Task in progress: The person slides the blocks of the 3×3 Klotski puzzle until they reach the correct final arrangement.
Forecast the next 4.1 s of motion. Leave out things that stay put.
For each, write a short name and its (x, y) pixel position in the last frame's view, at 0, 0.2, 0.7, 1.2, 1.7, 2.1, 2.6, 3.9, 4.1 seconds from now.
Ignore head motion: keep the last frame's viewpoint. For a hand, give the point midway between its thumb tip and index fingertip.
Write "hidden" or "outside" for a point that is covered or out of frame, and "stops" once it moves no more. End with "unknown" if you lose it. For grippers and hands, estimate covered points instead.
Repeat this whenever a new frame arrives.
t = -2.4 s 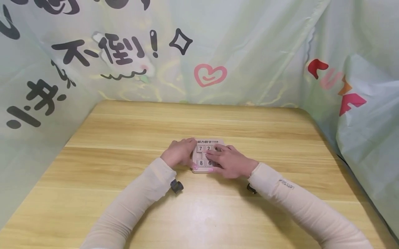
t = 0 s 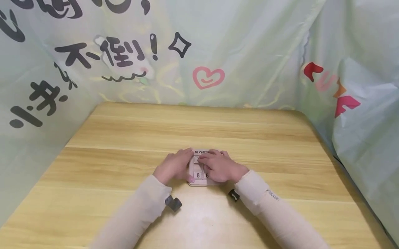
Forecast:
sliding number puzzle board: (205, 168) (205, 173) (207, 178) (207, 177) (207, 176) (208, 163) (210, 154) stops
number 7 tile: (198, 160) (199, 165) (199, 169) (199, 171) (199, 177) (200, 164) (203, 154) stops
left hand: (197, 166) (197, 173) (197, 180) (197, 180) (199, 181) (202, 168) (204, 159) (203, 155) (204, 155)
right hand: (204, 164) (204, 170) (202, 177) (201, 179) (202, 185) (204, 172) (214, 161) (216, 157) (211, 156)

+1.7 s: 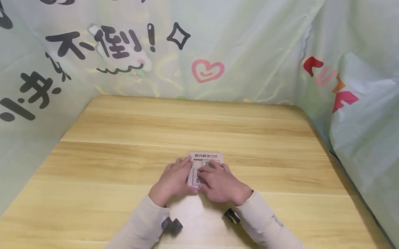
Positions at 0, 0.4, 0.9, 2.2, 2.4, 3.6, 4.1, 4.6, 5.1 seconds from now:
sliding number puzzle board: (206, 172) (207, 158) (209, 149) stops
number 2 tile: (206, 164) (206, 164) (206, 164) (211, 143) (205, 143) stops
number 7 tile: (198, 173) (199, 159) (202, 149) (202, 149) (202, 149) (202, 149) (202, 149) (207, 150) (208, 150)
left hand: (198, 176) (201, 163) (203, 155) stops
right hand: (201, 180) (203, 168) (213, 157) (215, 152) (210, 151) (215, 161) (212, 152) (211, 157) (210, 152)

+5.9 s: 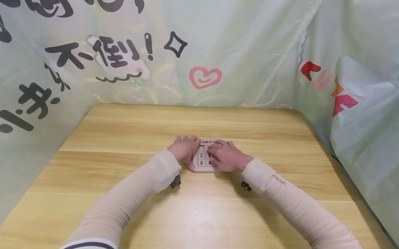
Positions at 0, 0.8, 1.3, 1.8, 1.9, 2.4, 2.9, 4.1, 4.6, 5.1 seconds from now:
number 3 tile: hidden hidden hidden hidden (217, 155) (209, 156) (217, 156) (210, 155) (210, 155) (209, 150)
number 7 tile: (209, 156) (209, 155) (209, 150) (209, 148) (209, 148) (209, 148) (209, 148) (209, 149) (216, 149) hidden
right hand: (211, 155) (214, 160) (214, 157) (218, 157) (221, 159) (212, 163) (218, 162) (217, 156) (222, 155) (214, 158)

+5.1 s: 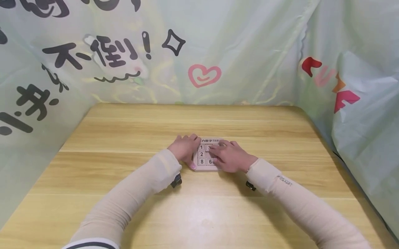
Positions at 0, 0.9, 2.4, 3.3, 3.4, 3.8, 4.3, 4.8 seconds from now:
number 2 tile: (201, 154) hidden (210, 148) stops
right hand: (214, 156) (208, 156) (210, 157) (219, 154) (221, 154) (222, 158) (216, 157) (220, 158)

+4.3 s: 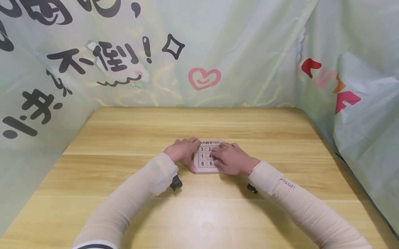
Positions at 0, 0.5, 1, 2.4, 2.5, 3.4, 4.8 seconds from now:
number 1 tile: (202, 156) (202, 156) (207, 156) hidden hidden (209, 151) (209, 149)
right hand: (216, 158) (220, 160) (213, 162) (210, 157) (208, 157) (213, 156) (220, 162)

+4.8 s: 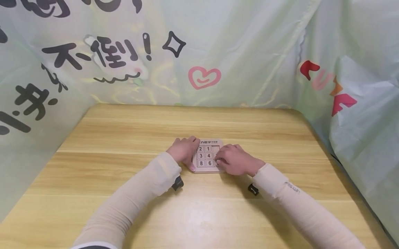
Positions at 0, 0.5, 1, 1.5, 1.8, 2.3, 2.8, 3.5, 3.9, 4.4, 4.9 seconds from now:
number 3 tile: (201, 156) (201, 156) (201, 156) (205, 155) (208, 155) hidden hidden (209, 156) stops
number 4 tile: (209, 156) (209, 156) (209, 152) (208, 148) (208, 148) (205, 149) (201, 149) stops
right hand: (219, 161) (218, 155) (214, 159) (209, 162) (213, 159) (208, 161) (206, 157) (220, 155) (219, 156) (216, 158) (216, 159)

